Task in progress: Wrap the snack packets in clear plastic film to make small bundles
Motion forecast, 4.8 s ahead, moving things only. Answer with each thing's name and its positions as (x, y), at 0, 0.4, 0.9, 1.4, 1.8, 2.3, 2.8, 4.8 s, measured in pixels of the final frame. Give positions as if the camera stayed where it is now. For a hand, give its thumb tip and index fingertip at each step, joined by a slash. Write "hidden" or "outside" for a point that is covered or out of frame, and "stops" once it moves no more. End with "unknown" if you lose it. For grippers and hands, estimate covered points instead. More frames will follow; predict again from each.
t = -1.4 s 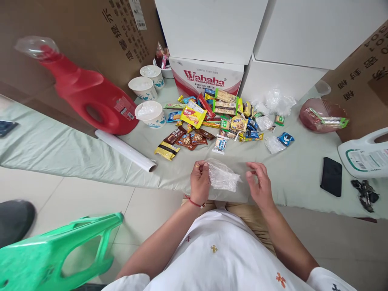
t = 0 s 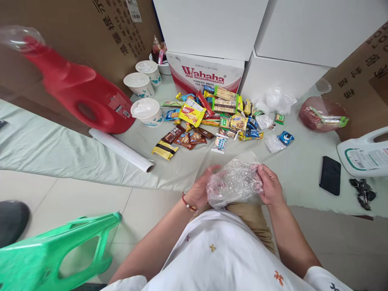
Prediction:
clear plastic film sheet: (235, 183) (237, 176) (233, 172) (242, 175) (239, 163) (229, 180) (231, 177) (232, 180)
small yellow cookie packet: (238, 122) (238, 122) (238, 122) (238, 122) (238, 122) (238, 122) (238, 122) (263, 107)
left hand: (214, 169)/(219, 173) (212, 177)/(208, 178) (187, 171)/(180, 171) (231, 167)/(231, 169) (217, 158)/(217, 163) (196, 159)/(191, 162) (209, 208)/(210, 205) unknown
right hand: (260, 165)/(254, 169) (264, 166)/(261, 170) (264, 162)/(262, 167) (265, 160)/(263, 162) (249, 170)/(244, 168) (253, 164)/(253, 169) (251, 166)/(252, 166) (257, 114)/(256, 101)

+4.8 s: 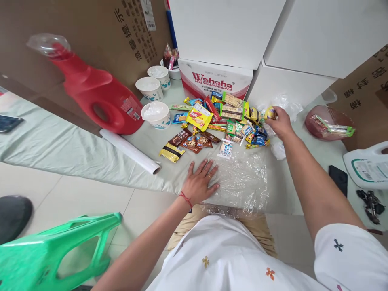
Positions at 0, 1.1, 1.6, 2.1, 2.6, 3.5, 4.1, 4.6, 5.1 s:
clear plastic film sheet: (239, 181) (239, 181) (239, 181) (237, 187) (234, 195) (240, 187) (222, 183) (227, 185) (238, 184)
small yellow cookie packet: (270, 114) (231, 179) (231, 181) (233, 182) (232, 181) (236, 180) (226, 179) (226, 182) (233, 182)
right hand: (264, 121)/(263, 109) (235, 188)/(230, 175) (233, 192)/(229, 171) (241, 159)/(239, 159) (249, 193)/(237, 190) (249, 173)/(243, 174) (237, 172)/(234, 171) (239, 176)/(234, 170) (235, 179)/(229, 170)

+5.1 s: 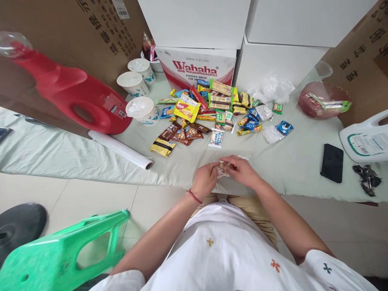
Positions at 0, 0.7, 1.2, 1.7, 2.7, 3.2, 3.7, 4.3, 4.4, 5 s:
clear plastic film sheet: (223, 169) (224, 169) (216, 168) (218, 170) (252, 151) (327, 91) (325, 97) stops
small yellow cookie packet: (223, 169) (222, 170) (217, 168) (219, 170) (252, 151) (327, 91) (325, 97) stops
clear plastic film sheet: (272, 134) (272, 134) (272, 134) (272, 134) (272, 134) (272, 134) (270, 145) (229, 171) (230, 172) (231, 173)
small wad of clear plastic film: hidden hidden hidden hidden hidden hidden (270, 145) (230, 170) (231, 171) (232, 173)
left hand: (216, 168)/(222, 165) (218, 171)/(211, 168) (209, 173)/(211, 174) (214, 179)/(225, 167) (226, 168)/(230, 167) (176, 190)/(173, 196) (202, 181)/(199, 185) (231, 176)/(226, 174) (227, 177)/(224, 176) (228, 173)/(225, 176)
right hand: (227, 166)/(220, 158) (233, 159)/(237, 160) (211, 188)/(206, 173) (223, 181)/(211, 174) (259, 157)/(259, 150) (329, 87)/(320, 92) (270, 147)/(271, 145) (228, 176)/(229, 175) (229, 171)/(231, 174) (235, 168)/(234, 173)

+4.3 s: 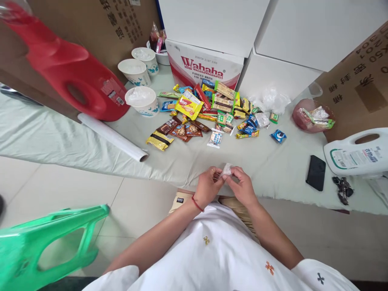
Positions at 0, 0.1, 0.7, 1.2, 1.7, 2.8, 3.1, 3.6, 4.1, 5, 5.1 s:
clear plastic film sheet: (227, 171) (228, 172) (229, 173) (250, 168) (240, 167) (239, 172) (234, 174) (226, 161) (229, 165) (229, 167) (230, 169)
small wad of clear plastic film: (227, 171) (228, 172) (229, 173) (201, 157) (214, 147) stops
left hand: (228, 176)/(223, 174) (225, 176)/(220, 175) (227, 172)/(223, 175) (198, 151)/(194, 153) (240, 176)/(238, 167) (234, 168)/(228, 174) (224, 165)/(220, 172) (211, 162)/(209, 167) (218, 161)/(216, 163) (201, 161)/(201, 157) (200, 157)/(203, 154)
right hand: (225, 176)/(226, 175) (228, 171)/(228, 174) (234, 168)/(231, 173) (259, 165)/(257, 164) (244, 165)/(240, 164) (245, 170)/(247, 175) (253, 166)/(249, 171) (237, 171)/(238, 171) (241, 174)/(241, 174) (241, 174)/(243, 173) (242, 176)/(244, 175)

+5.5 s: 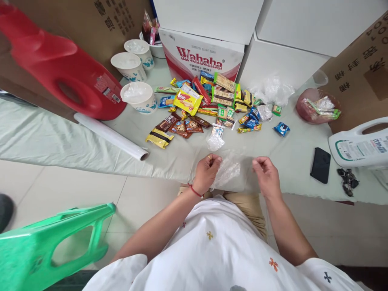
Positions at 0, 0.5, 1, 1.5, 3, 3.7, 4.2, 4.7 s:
yellow snack stick packet: (244, 129) (244, 129) (244, 129) (244, 129) (244, 129) (244, 129) (248, 130) (253, 123)
left hand: (224, 158)/(221, 165) (187, 145)/(186, 152) (200, 149)/(196, 157) (200, 153)/(197, 160) (221, 224)/(216, 234) (228, 177)/(228, 166) (206, 175)/(215, 167) (212, 169)/(216, 156)
right hand: (252, 163)/(252, 163) (252, 164)/(253, 165) (265, 161)/(266, 161) (258, 146)/(255, 141) (251, 127)/(251, 133) (249, 140)/(247, 142) (261, 130)/(259, 126) (259, 130)/(262, 131)

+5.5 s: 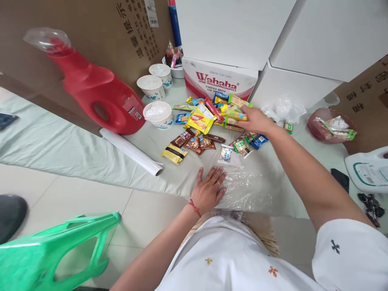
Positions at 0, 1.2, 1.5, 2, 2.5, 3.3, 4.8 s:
clear plastic film sheet: (244, 190) (244, 190) (244, 190) (244, 190) (236, 187) (235, 192) (237, 181)
thin red-orange snack stick packet: (233, 123) (242, 181) (245, 181) (245, 181) (245, 181) (242, 187) (242, 184)
long red snack bar packet: (214, 110) (214, 110) (212, 108) (243, 159) (243, 175) (242, 180) (241, 177)
green-edged wafer packet: (234, 114) (235, 125) stops
left hand: (225, 188)/(227, 174) (222, 195)/(221, 174) (222, 195)/(221, 176) (212, 183)/(213, 170) (220, 171)/(223, 155) (227, 202)/(230, 189) (225, 177)/(224, 177)
right hand: (238, 124)/(239, 117) (242, 175)/(240, 167) (219, 115)/(221, 110) (256, 163)/(252, 159) (252, 167)/(245, 155) (255, 189)/(247, 190) (251, 173)/(249, 175)

